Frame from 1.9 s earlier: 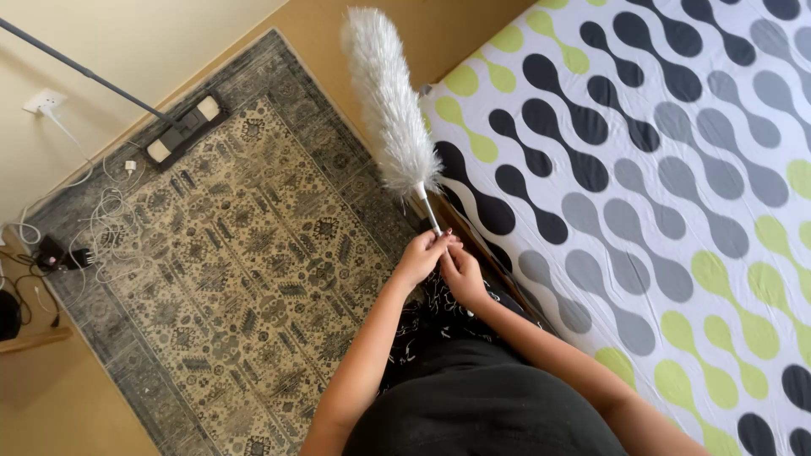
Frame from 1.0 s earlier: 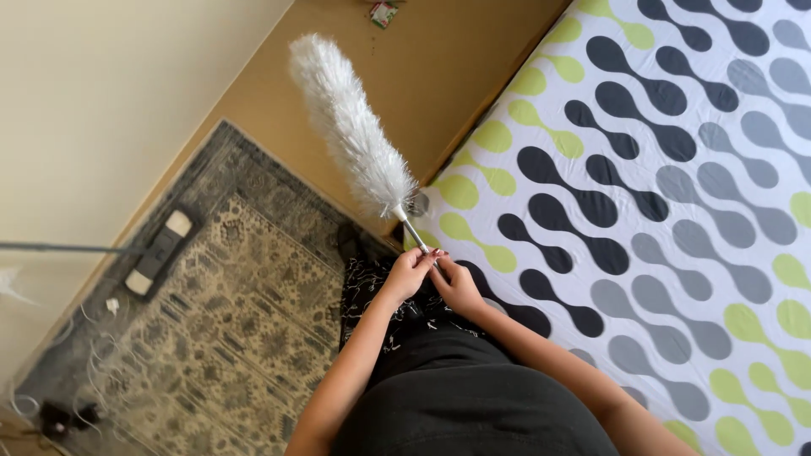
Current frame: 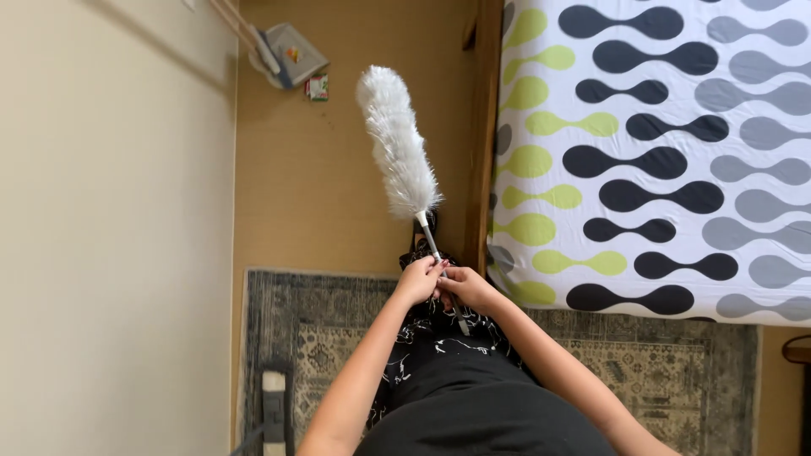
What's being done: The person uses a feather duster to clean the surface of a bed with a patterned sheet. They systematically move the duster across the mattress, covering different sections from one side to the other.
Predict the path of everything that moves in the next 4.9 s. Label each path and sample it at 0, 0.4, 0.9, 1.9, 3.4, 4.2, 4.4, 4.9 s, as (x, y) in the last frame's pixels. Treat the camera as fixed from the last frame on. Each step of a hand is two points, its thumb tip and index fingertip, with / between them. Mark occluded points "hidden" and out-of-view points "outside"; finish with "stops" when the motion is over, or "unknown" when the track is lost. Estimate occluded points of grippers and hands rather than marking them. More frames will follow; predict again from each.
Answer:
white feather duster: (402, 158) (398, 62) outside outside outside outside outside outside
left hand: (444, 263)/(446, 269) (439, 174)/(437, 177) (484, 107)/(493, 113) outside/(463, 1) outside outside outside outside
right hand: (438, 278)/(434, 285) (435, 179)/(433, 190) (555, 103)/(524, 121) (441, 0)/(428, 20) outside/(514, 4) outside outside outside

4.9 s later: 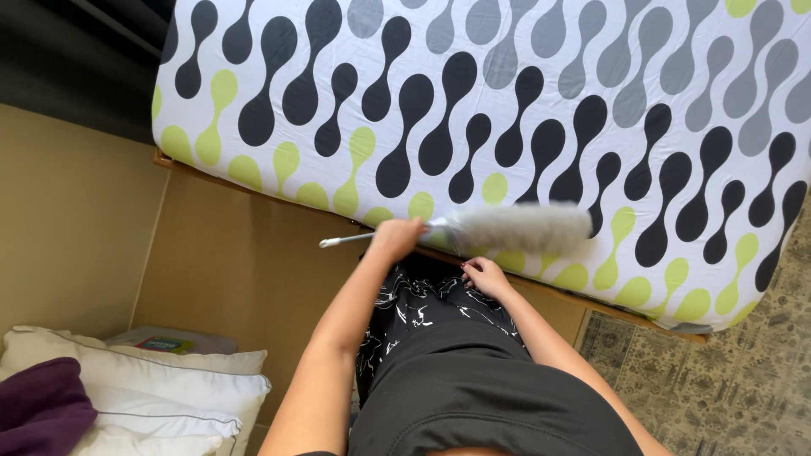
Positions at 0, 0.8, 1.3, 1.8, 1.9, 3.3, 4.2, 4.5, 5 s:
white feather duster: (498, 228) (500, 154) (492, 169) (297, 158) (353, 137) (318, 197) (423, 101) (224, 103) (570, 92)
left hand: (426, 228)/(416, 227) (423, 218)/(420, 222) (432, 221)/(431, 232) (358, 219)/(369, 224) (401, 211)/(412, 220) (450, 266)/(455, 236) (367, 247)/(372, 241) (344, 253)/(350, 248) (381, 215)/(388, 214)
right hand: (464, 265)/(464, 267) (469, 270)/(469, 270) (519, 266)/(514, 268) (525, 257)/(518, 257) (517, 263)/(510, 259) (447, 257)/(431, 242) (418, 224)/(420, 211) (346, 204)/(338, 185) (492, 184)/(507, 168)

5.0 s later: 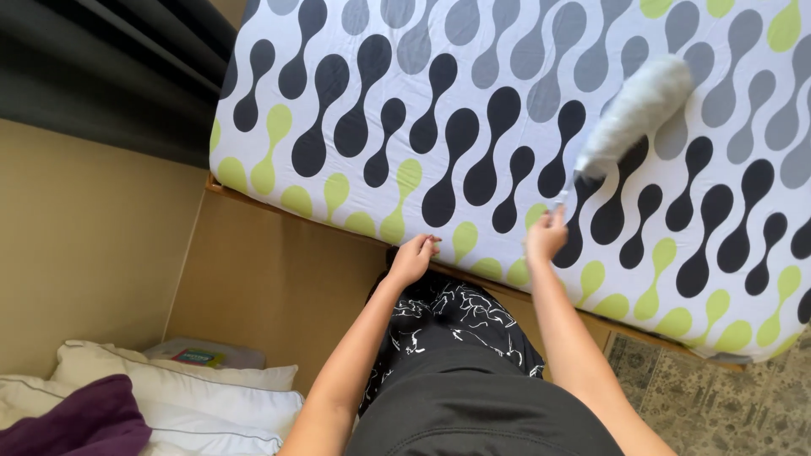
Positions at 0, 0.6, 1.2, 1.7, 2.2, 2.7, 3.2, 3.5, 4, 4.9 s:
white feather duster: (625, 127) (304, 173) (468, 126) (197, 199) (475, 150) (272, 66) (472, 148) (478, 190) (225, 95) (712, 78)
left hand: (431, 240)/(437, 239) (396, 223)/(405, 228) (402, 182)/(401, 189) (249, 227)/(262, 229) (375, 192)/(376, 200) (283, 157)/(294, 163) (386, 203)/(387, 210) (395, 221)/(397, 227) (280, 167)/(294, 170) (475, 213)/(467, 186)
right hand: (542, 212)/(557, 197) (431, 262)/(420, 240) (475, 254)/(474, 255) (394, 254)/(394, 253) (399, 266)/(400, 265) (404, 272)/(403, 270) (417, 268)/(417, 267) (432, 263)/(432, 262) (460, 249)/(454, 247) (626, 210)/(628, 207)

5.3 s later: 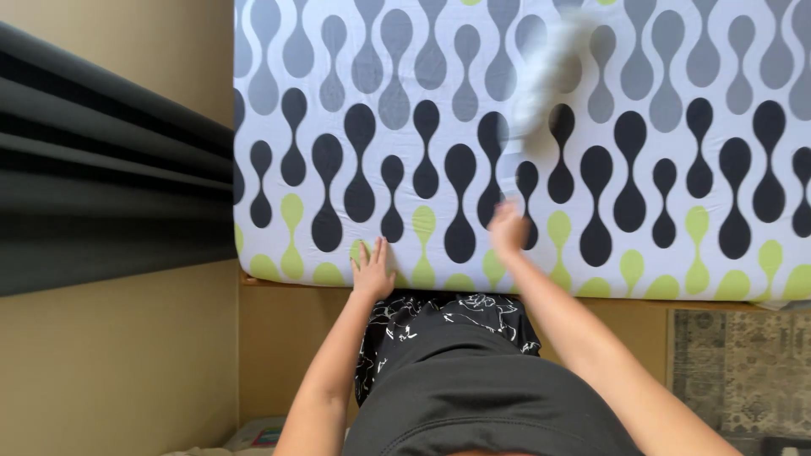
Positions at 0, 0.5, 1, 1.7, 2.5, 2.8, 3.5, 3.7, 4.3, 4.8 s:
white feather duster: (539, 91) (318, 100) (477, 90) (527, 127) (295, 200) (563, 209) (169, 242) (192, 161) (301, 155) (314, 96)
left hand: (394, 274)/(382, 237) (365, 282)/(371, 243) (320, 273)/(316, 230) (323, 271)/(315, 232) (343, 305)/(343, 294) (351, 308)/(355, 298) (261, 275)/(250, 266) (230, 274)/(238, 261) (241, 261)/(255, 253) (244, 237)/(261, 234)
right hand: (505, 204)/(498, 212) (399, 220)/(396, 201) (441, 201)/(442, 191) (481, 250)/(495, 235) (386, 308)/(379, 281) (494, 295)/(507, 278) (261, 311)/(252, 296) (269, 286)/(266, 265) (300, 279)/(309, 259) (324, 236)/(336, 218)

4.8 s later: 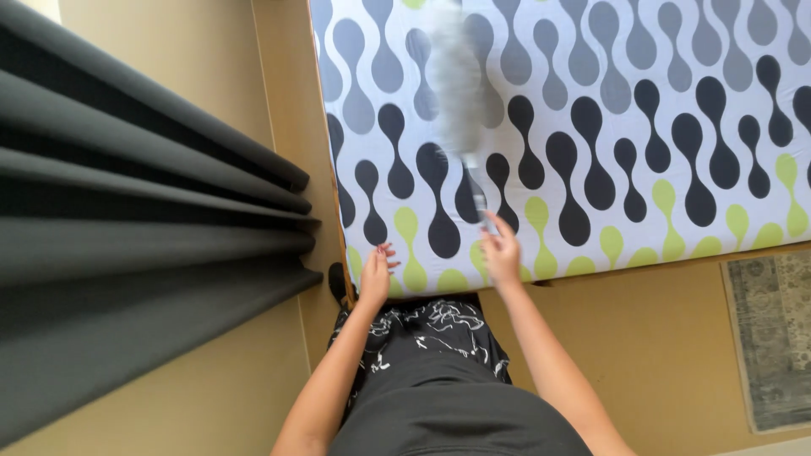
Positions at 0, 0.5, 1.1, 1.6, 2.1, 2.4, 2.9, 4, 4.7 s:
white feather duster: (459, 96) (445, 133) (411, 117) (552, 186) (346, 68) (557, 135) outside (395, 13) (454, 108)
left hand: (382, 250)/(391, 245) (356, 223)/(368, 228) (325, 203)/(346, 224) (370, 241)/(377, 265) (336, 196)/(343, 212) (337, 155)/(325, 169) (317, 139)/(315, 146) (367, 111)/(374, 127) (369, 84)/(366, 84)
right hand: (481, 231)/(487, 213) (415, 251)/(422, 236) (376, 257)/(390, 241) (465, 254)/(478, 245) (362, 210)/(369, 188) (449, 199)/(467, 192) (296, 122)/(304, 106) (347, 133)/(360, 120) (384, 174)/(381, 182)

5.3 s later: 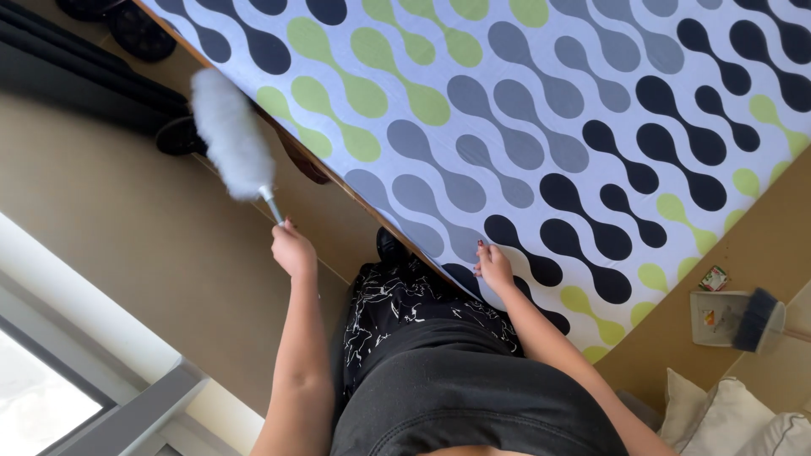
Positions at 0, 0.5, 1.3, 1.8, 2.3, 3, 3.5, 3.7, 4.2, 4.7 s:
white feather duster: (239, 147) (368, 107) (227, 113) (231, 114) (368, 133) (494, 128) (464, 198) (335, 155) (552, 230) (258, 177)
left hand: (286, 222)/(291, 225) (358, 224)/(348, 230) (289, 202)/(297, 203) (258, 183)/(277, 200) (318, 221)/(321, 227) (427, 217)/(425, 228) (382, 260)/(382, 268) (341, 252)/(351, 262) (439, 259)/(429, 260) (318, 250)/(331, 257)
right hand: (479, 242)/(477, 256) (483, 247)/(480, 256) (484, 246)/(484, 255) (487, 247)/(485, 256) (492, 251)/(488, 258) (454, 242)/(443, 249) (479, 289)/(473, 295) (471, 276)/(473, 275) (457, 273)/(449, 270) (470, 272)/(469, 267)

